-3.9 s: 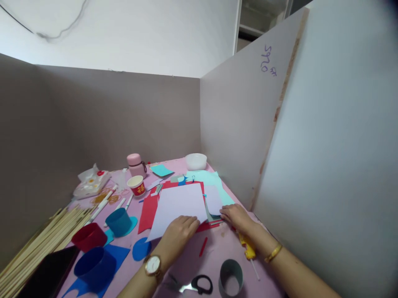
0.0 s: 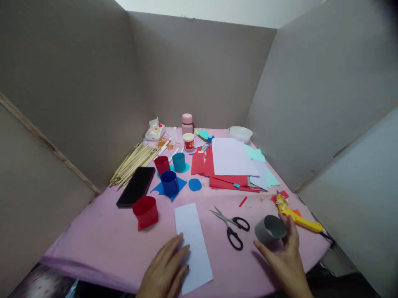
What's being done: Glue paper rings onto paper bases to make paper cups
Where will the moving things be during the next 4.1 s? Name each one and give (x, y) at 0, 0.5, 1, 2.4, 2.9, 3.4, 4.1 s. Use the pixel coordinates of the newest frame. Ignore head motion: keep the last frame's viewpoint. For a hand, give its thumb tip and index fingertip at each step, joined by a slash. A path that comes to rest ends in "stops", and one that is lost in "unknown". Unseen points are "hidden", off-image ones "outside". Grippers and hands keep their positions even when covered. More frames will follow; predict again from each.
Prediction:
lavender paper strip: (193, 246) (208, 248) (207, 238) (207, 238) (214, 240) (221, 242) (223, 214)
gray paper ring: (271, 231) (217, 217) (208, 213) (208, 213) (208, 213) (208, 213) (242, 207)
black-handled scissors: (231, 226) (231, 226) (231, 222) (245, 173) stops
left hand: (184, 268)/(187, 248) (199, 261)/(200, 240) (191, 238)/(190, 217) (187, 230)/(194, 210) unknown
right hand: (260, 235)/(293, 215) (214, 225)/(226, 197) (230, 232)/(236, 206) (247, 181)/(247, 174) (233, 259)/(228, 251) (234, 249)/(232, 238) (238, 212)/(247, 188)

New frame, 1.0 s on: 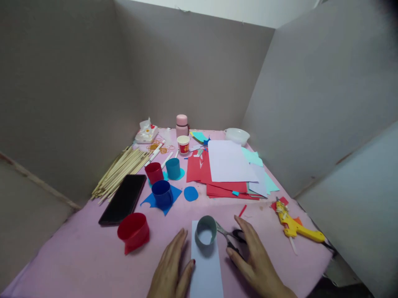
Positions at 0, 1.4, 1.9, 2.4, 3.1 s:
lavender paper strip: (206, 265) (206, 265) (214, 264) (222, 264) (223, 229)
gray paper ring: (206, 233) (206, 233) (206, 233) (206, 233) (244, 220)
black-handled scissors: (231, 237) (244, 180) (243, 183) stops
left hand: (188, 259)/(186, 234) (183, 248)/(191, 225) unknown
right hand: (232, 249)/(237, 219) (248, 190)/(247, 182) (236, 285)/(230, 271) (237, 273)/(233, 256) (239, 226)/(248, 198)

